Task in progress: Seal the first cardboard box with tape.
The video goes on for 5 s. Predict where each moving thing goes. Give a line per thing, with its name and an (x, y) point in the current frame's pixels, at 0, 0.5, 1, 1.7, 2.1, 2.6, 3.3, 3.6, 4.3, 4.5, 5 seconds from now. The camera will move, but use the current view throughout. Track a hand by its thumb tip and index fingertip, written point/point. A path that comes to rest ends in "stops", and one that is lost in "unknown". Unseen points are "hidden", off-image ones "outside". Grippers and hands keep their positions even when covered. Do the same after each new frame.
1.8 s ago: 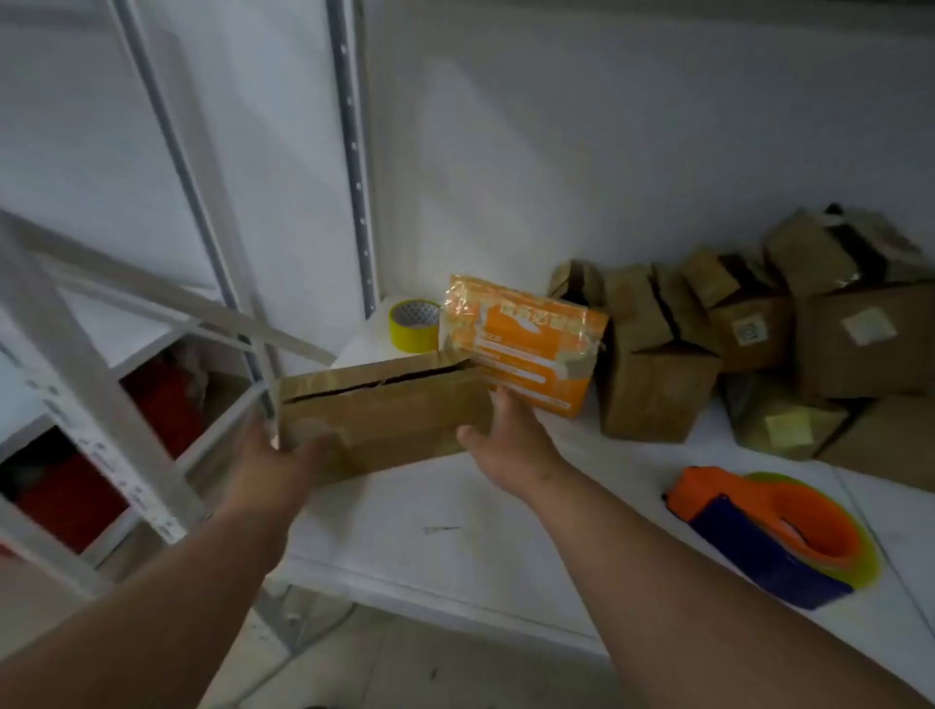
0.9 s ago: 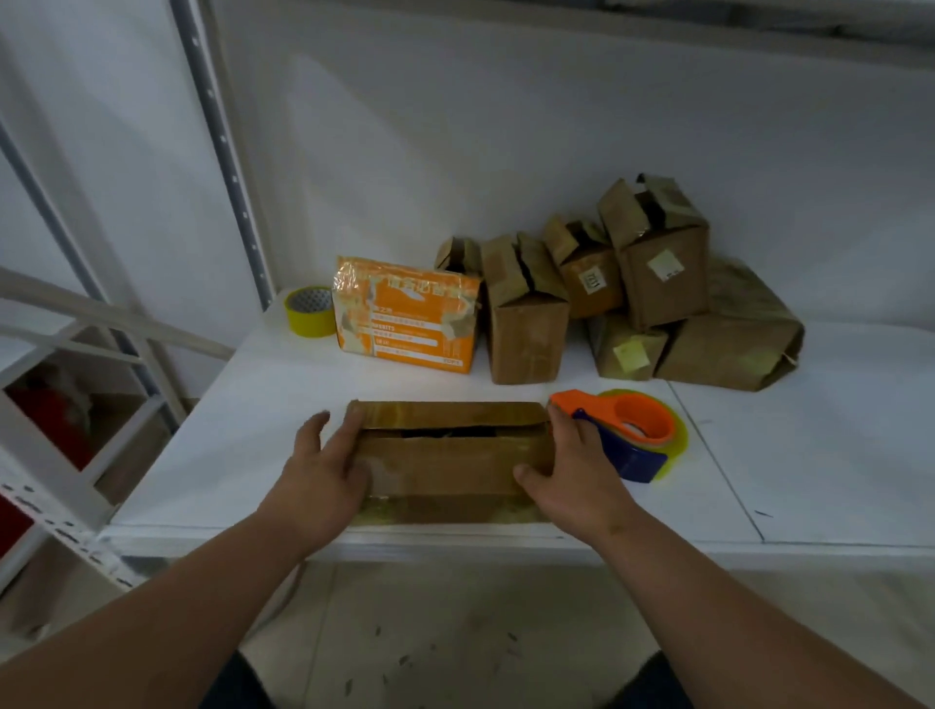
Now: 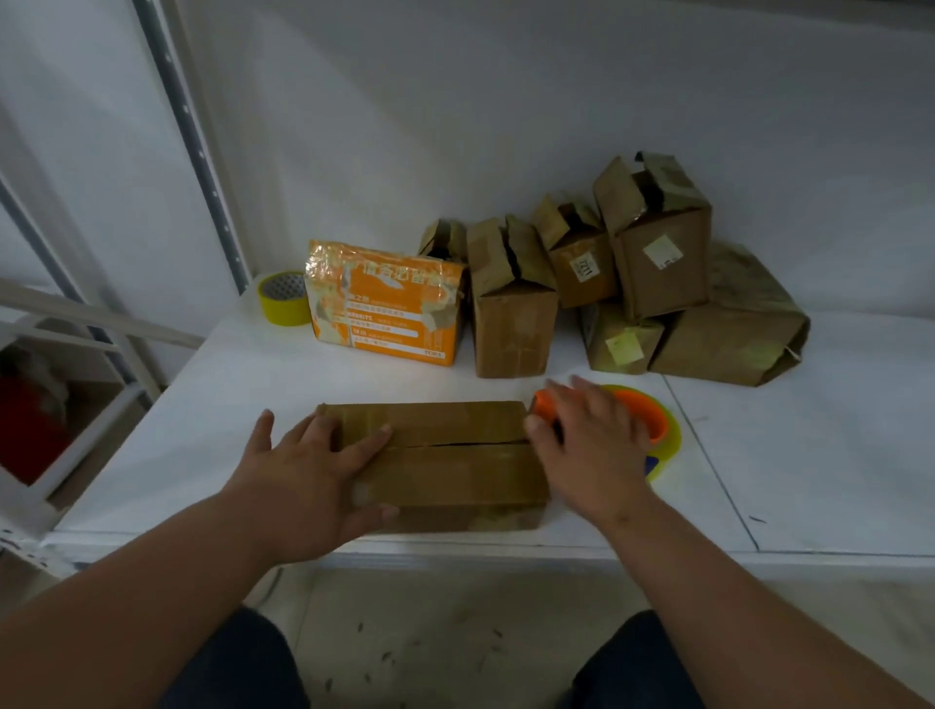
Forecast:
orange and blue tape dispenser: (621, 427) (607, 429) (580, 392) (426, 419) (424, 420) (429, 405) (512, 400) (544, 394) (620, 404) (637, 405) (627, 410)
left hand: (394, 505)/(390, 416) (393, 499)/(388, 423) (404, 493)/(393, 428) (292, 354)/(336, 407) (320, 408)/(304, 421) (313, 405)/(295, 417) (286, 415)/(273, 425) (260, 419)/(253, 425) (248, 430)/(254, 442) (269, 424)/(273, 436) (294, 452)/(291, 473)
right hand: (528, 414)/(545, 374) (584, 438)/(604, 432) (580, 401)/(592, 397) (412, 436)/(418, 412) (416, 428)/(417, 417) (391, 388)/(425, 395) (476, 386)/(506, 398) (506, 385)/(536, 394) (578, 388)/(603, 396) (585, 387)/(609, 398) (578, 400)/(610, 398)

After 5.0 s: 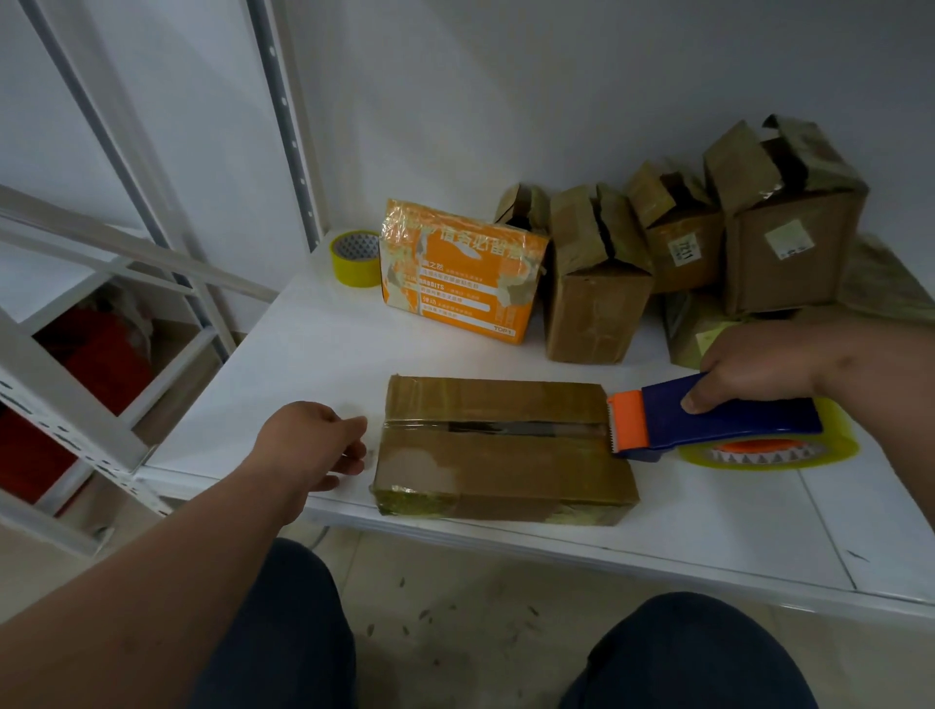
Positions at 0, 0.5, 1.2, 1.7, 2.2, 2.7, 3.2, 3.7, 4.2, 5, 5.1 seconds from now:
long flat brown cardboard box: (503, 450) (503, 450) (498, 445) (496, 447) (491, 447) (486, 446) (484, 442) (483, 444) (469, 423) (441, 407) (441, 407)
orange and blue tape dispenser: (728, 420) (726, 423) (727, 429) (728, 432) (754, 437) (717, 443) (726, 448) (726, 438) (741, 438) (654, 488) (647, 491)
left hand: (364, 421)/(361, 441) (349, 423)/(342, 384) (569, 524)/(545, 379) (560, 505)/(556, 383) (553, 506)/(556, 384) (572, 522)/(582, 411) (603, 515)/(611, 404) (605, 519)/(611, 405) (544, 513)/(596, 416) (568, 435)/(581, 436) (558, 434)/(569, 438)
right hand: (673, 403)/(712, 406) (674, 408)/(711, 405) (676, 411)/(715, 409) (687, 413)/(722, 419) (709, 412)/(737, 419) (677, 429)/(701, 427) (671, 415)/(715, 437) (654, 403)/(678, 412) (709, 405)/(740, 435) (680, 500)/(677, 488) (673, 505)/(668, 487)

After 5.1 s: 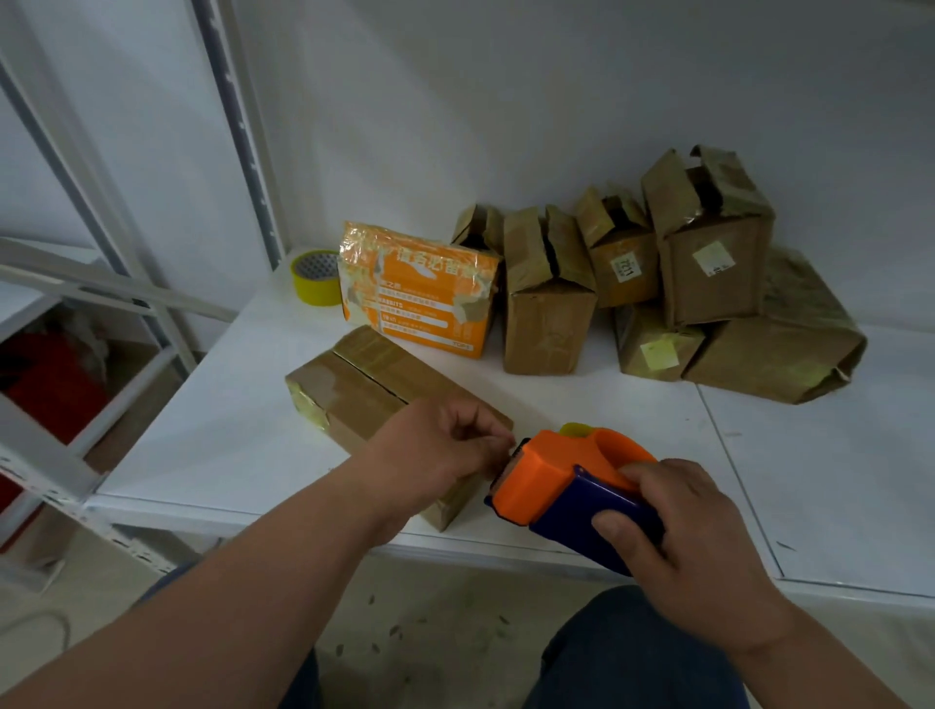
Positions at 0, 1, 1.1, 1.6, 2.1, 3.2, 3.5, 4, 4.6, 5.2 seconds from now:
long flat brown cardboard box: (394, 417) (394, 417) (394, 417) (394, 417) (394, 417) (400, 424) (408, 426) (418, 424) (404, 429) (396, 431)
orange and blue tape dispenser: (581, 494) (624, 488) (632, 489) (573, 462) (550, 444) (555, 470) (567, 473) (642, 511) (607, 482) (607, 476)
left hand: (501, 445)/(511, 448) (329, 368)/(341, 369) (292, 342)/(301, 345) (296, 314)/(306, 317) (319, 326)/(326, 332) (415, 498)/(456, 373) (426, 490)/(453, 376) (434, 488)/(455, 378) (461, 509)/(473, 394) (492, 525)/(506, 403)
right hand: (600, 506)/(604, 489) (627, 462)/(642, 489) (621, 446)/(650, 490) (542, 401)/(571, 448) (507, 386)/(557, 431) (512, 419)/(561, 451) (526, 423)/(570, 451) (592, 455)/(631, 485) (554, 445)/(596, 449) (550, 432)/(583, 438)

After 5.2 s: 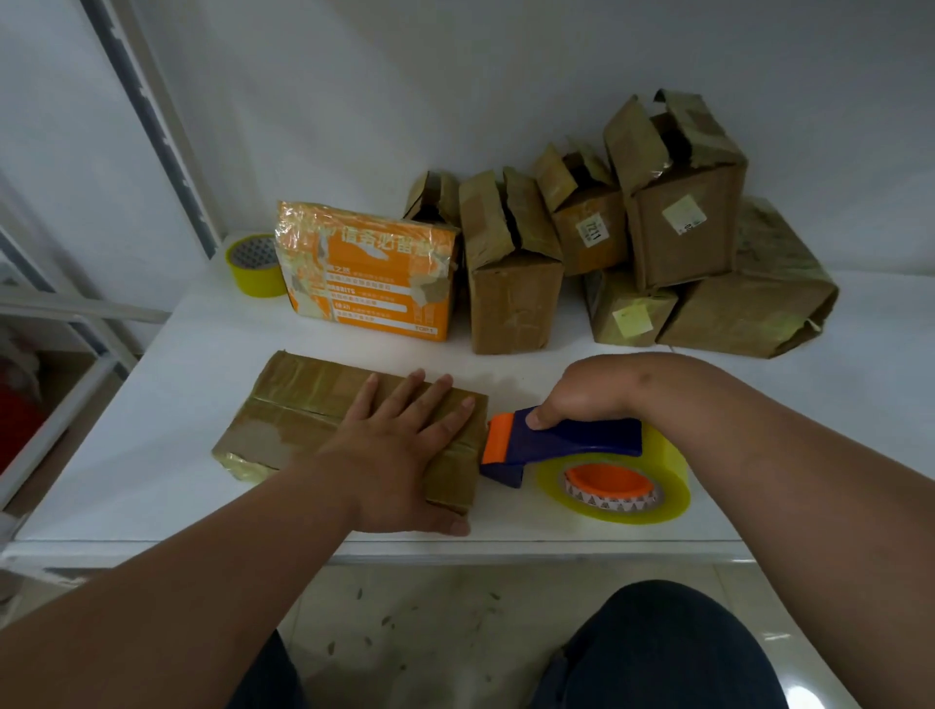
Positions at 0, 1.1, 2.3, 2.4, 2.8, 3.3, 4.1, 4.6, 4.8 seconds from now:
long flat brown cardboard box: (354, 437) (409, 418) (375, 450) stops
orange and blue tape dispenser: (587, 460) (602, 452) (542, 530) (542, 532) (534, 527) (526, 526) (626, 449) (615, 434) (606, 436)
left hand: (469, 526)/(474, 392) (400, 496)/(463, 455) (439, 479)/(454, 480) (441, 480)/(453, 479) (432, 466)/(456, 469) (418, 474)/(423, 481) (273, 430)/(283, 434) (313, 452)/(317, 460) (320, 465)/(326, 473)
right hand: (524, 419)/(559, 423) (580, 415)/(612, 445) (568, 518)/(563, 506) (566, 520)/(563, 504) (557, 518)/(556, 504) (541, 507)/(540, 499) (595, 423)/(612, 433) (566, 413)/(603, 422) (553, 416)/(593, 424)

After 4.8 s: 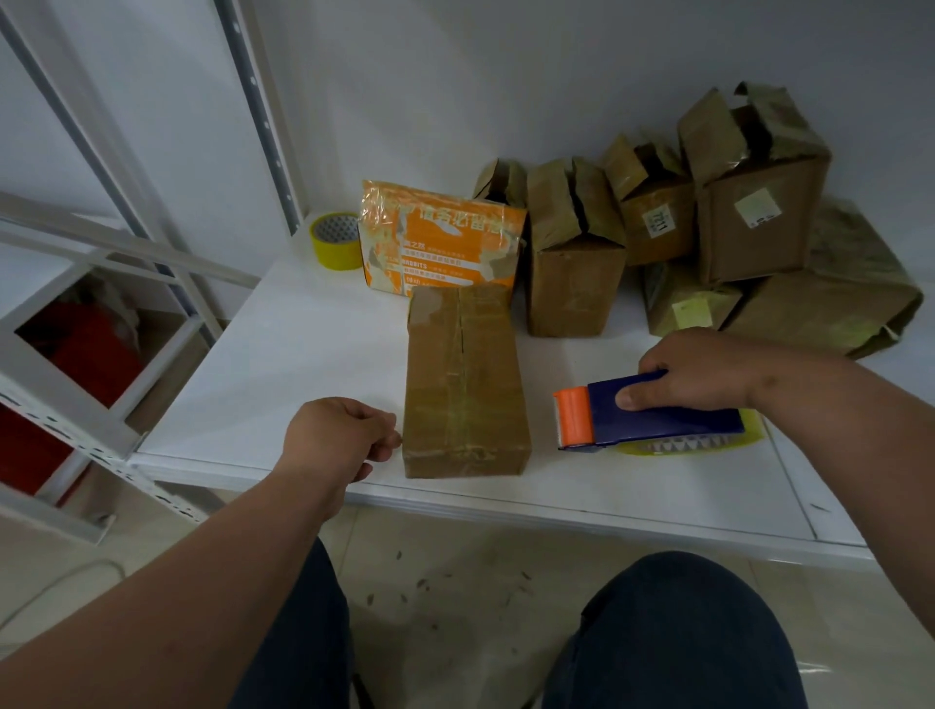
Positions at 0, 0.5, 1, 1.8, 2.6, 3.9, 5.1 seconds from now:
long flat brown cardboard box: (465, 383) (465, 383) (476, 376) (456, 379) (443, 377) stops
orange and blue tape dispenser: (657, 415) (623, 421) (621, 420) (665, 400) (600, 475) (587, 470) (662, 427)
left hand: (389, 416)/(393, 423) (393, 434)/(397, 378) (499, 455)/(470, 370) (482, 474)/(478, 388) (515, 437)/(519, 433) (480, 436)/(492, 435) (360, 407)/(364, 407)
right hand: (607, 392)/(645, 404) (576, 401)/(622, 410) (569, 402)/(617, 405) (633, 368)/(672, 395) (626, 460)/(619, 464) (602, 459)/(593, 454) (618, 405)/(652, 419)

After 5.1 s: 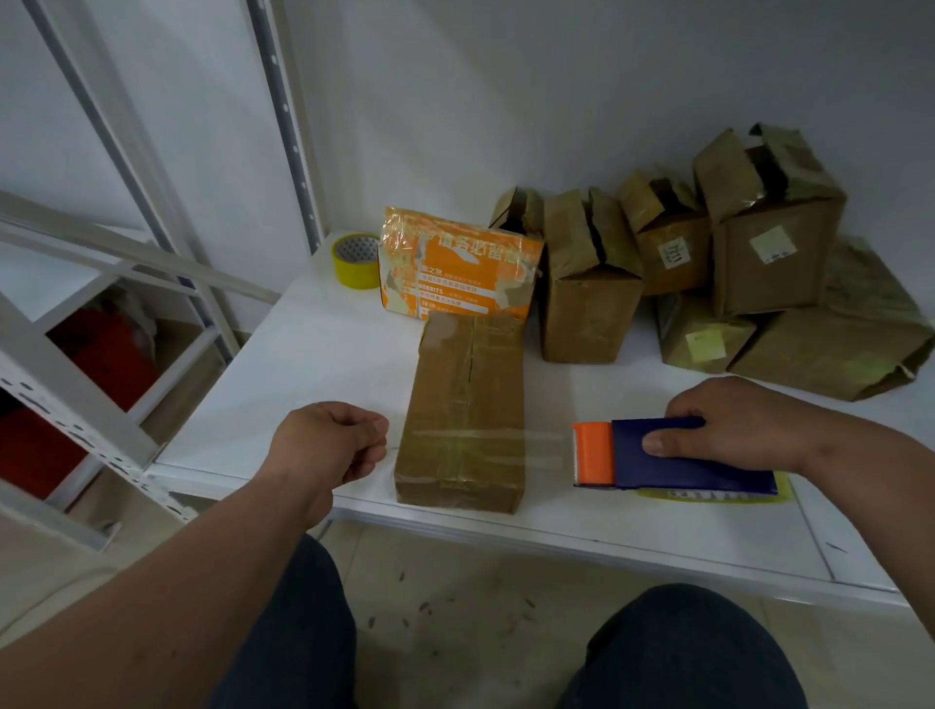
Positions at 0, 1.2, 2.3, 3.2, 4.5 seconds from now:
long flat brown cardboard box: (465, 412) (472, 408) (441, 435) (453, 438) (479, 427)
orange and blue tape dispenser: (678, 459) (615, 466) (680, 462) (673, 448) (620, 487)
left hand: (377, 427)/(381, 427) (500, 482)/(467, 395) (431, 509)/(456, 417) (458, 478)/(470, 427) (535, 445)/(534, 450)
right hand: (634, 435)/(668, 450) (557, 443)/(608, 446) (646, 410)/(682, 450) (655, 397)/(677, 440) (643, 474)/(638, 470)

